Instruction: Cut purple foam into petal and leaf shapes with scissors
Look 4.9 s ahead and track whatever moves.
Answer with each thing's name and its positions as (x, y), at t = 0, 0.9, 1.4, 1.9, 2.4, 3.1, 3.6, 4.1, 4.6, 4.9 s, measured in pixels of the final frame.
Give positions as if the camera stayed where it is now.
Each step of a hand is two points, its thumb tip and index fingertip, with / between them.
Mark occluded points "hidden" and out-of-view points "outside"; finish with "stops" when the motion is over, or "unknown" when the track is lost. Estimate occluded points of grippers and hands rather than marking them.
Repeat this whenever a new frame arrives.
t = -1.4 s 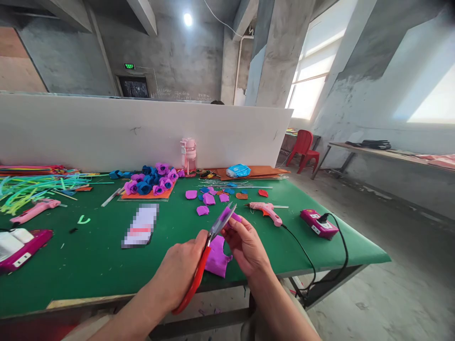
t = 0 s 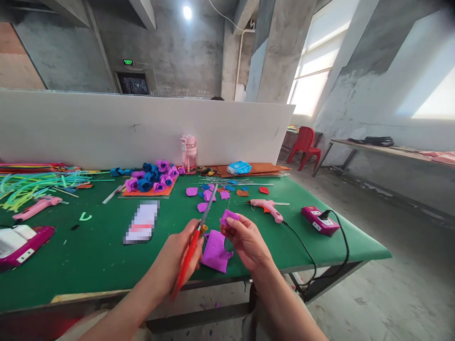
red and yellow scissors: (198, 230) (185, 230) (188, 223) (187, 220) (191, 225) (202, 242) stops
small purple foam petal: (229, 218) (205, 225) (212, 230) (205, 231) (215, 228) (227, 225) (226, 226) stops
left hand: (204, 241)/(204, 236) (205, 228)/(195, 217) (206, 223)/(198, 215) (205, 226)/(196, 215) (204, 230)/(200, 219) (188, 254)/(199, 248) (186, 255)/(201, 246) (188, 255)/(200, 248) (185, 254)/(200, 247) (186, 254)/(199, 251)
right hand: (226, 218)/(226, 218) (220, 216)/(210, 223) (211, 228)/(212, 233) (211, 229)/(211, 232) (214, 226)/(213, 226) (228, 220)/(227, 223) (225, 222)/(222, 226) (223, 224)/(220, 228) stops

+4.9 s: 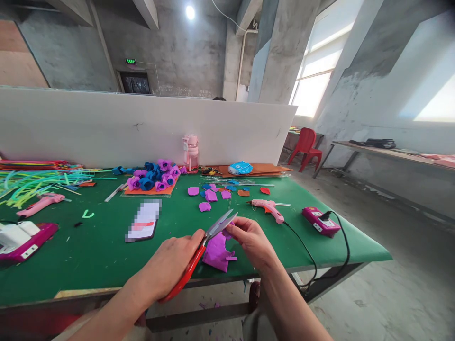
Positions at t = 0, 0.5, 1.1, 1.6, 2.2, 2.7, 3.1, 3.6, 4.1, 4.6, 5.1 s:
red and yellow scissors: (204, 242) (202, 245) (198, 234) (178, 244) (176, 251) (173, 256) stops
small purple foam petal: (227, 227) (228, 228) (229, 228) (213, 259) (212, 261) (205, 260) (195, 202) hidden hidden hidden hidden
purple foam sheet: (218, 253) (218, 253) (218, 253) (218, 253) (218, 253) (218, 253) (218, 253) (218, 253) (221, 249) (218, 259) (205, 240)
left hand: (188, 253)/(201, 250) (184, 266)/(195, 259) (194, 246)/(194, 243) (173, 252)/(171, 247) (187, 240)/(189, 238) (212, 262)/(205, 262) (198, 200)/(194, 202) (200, 204)/(199, 207) (218, 244)/(213, 242) (220, 248)/(223, 231) (207, 233)/(208, 221)
right hand: (225, 225)/(222, 228) (225, 226)/(222, 231) (226, 226)/(225, 228) (211, 257)/(214, 254) (208, 259)/(211, 258) (211, 252)/(210, 257) (205, 256)/(205, 263) (244, 234)/(239, 239) (256, 223)/(251, 226) (229, 237)/(219, 233) (234, 234)/(232, 229)

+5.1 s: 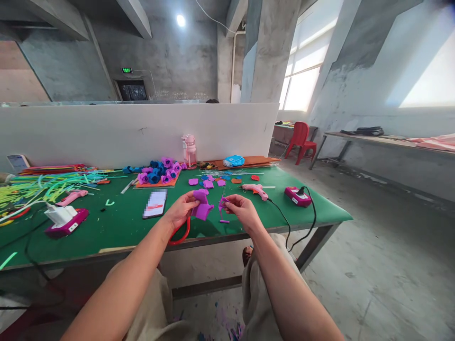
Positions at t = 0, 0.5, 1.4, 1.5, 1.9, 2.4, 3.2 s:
purple foam sheet: (202, 204) (196, 201) (202, 210) (203, 218) (208, 217) (207, 209) (208, 171)
purple foam scrap: (223, 204) (223, 227) hidden hidden hidden hidden hidden
left hand: (203, 202)/(204, 195) (197, 200)/(198, 193) (206, 208)/(206, 204) (210, 214)/(208, 208) (210, 213)/(206, 209) (203, 204)/(199, 203) (206, 166)/(204, 167)
right hand: (224, 202)/(223, 201) (225, 225)/(222, 226) (219, 213)/(218, 220) (215, 211)/(214, 215) (215, 209)/(218, 214) (220, 203)/(222, 210) (216, 212)/(215, 220)

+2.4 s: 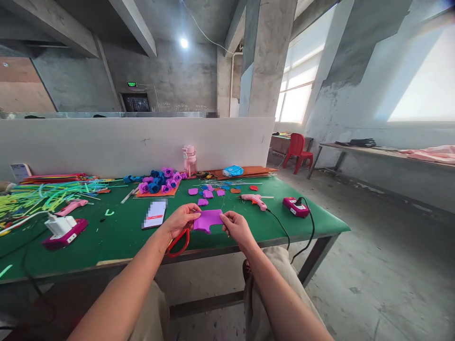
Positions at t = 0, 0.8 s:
purple foam sheet: (208, 220) (213, 178)
left hand: (204, 214)/(200, 214) (206, 177)/(204, 177)
right hand: (220, 214)/(222, 221) (216, 223)/(215, 231)

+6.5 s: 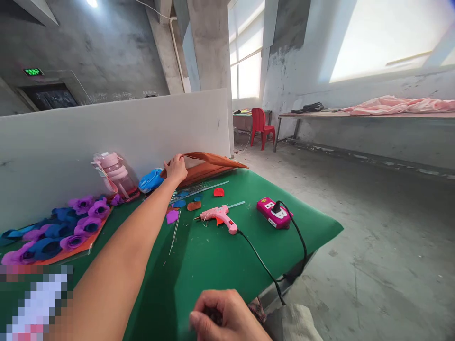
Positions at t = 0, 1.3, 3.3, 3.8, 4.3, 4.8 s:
long orange sheet: (203, 166) outside outside outside outside outside
left hand: (181, 167)/(187, 158) outside/(3, 306) unknown

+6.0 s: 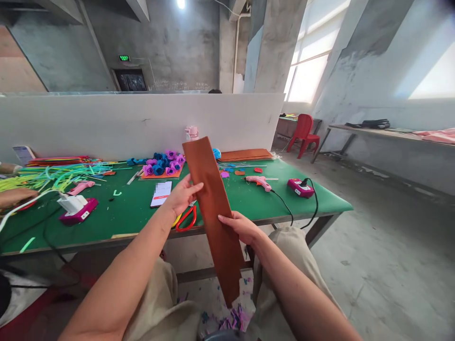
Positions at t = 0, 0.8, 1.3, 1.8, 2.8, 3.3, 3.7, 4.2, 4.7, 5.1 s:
red and yellow scissors: (187, 217) (187, 217) (187, 217) (187, 217) (207, 248) (220, 269) (228, 264) (237, 257) (240, 254) (232, 254)
long orange sheet: (215, 214) (190, 196) (190, 190) (231, 219) (234, 210) (235, 209) (235, 208) (235, 209) (236, 208) (234, 205)
left hand: (203, 181)/(202, 171) (172, 172)/(166, 160) (169, 170)/(163, 159) (218, 173)/(217, 173) unknown
right hand: (217, 218)/(213, 219) (221, 213)/(224, 228) (224, 222)/(218, 224) (240, 261)/(240, 263) (243, 250)/(244, 254) (245, 252)/(245, 255) (245, 253)/(244, 257) (246, 253)/(247, 258) (244, 258)/(243, 253) (235, 271)/(235, 265)

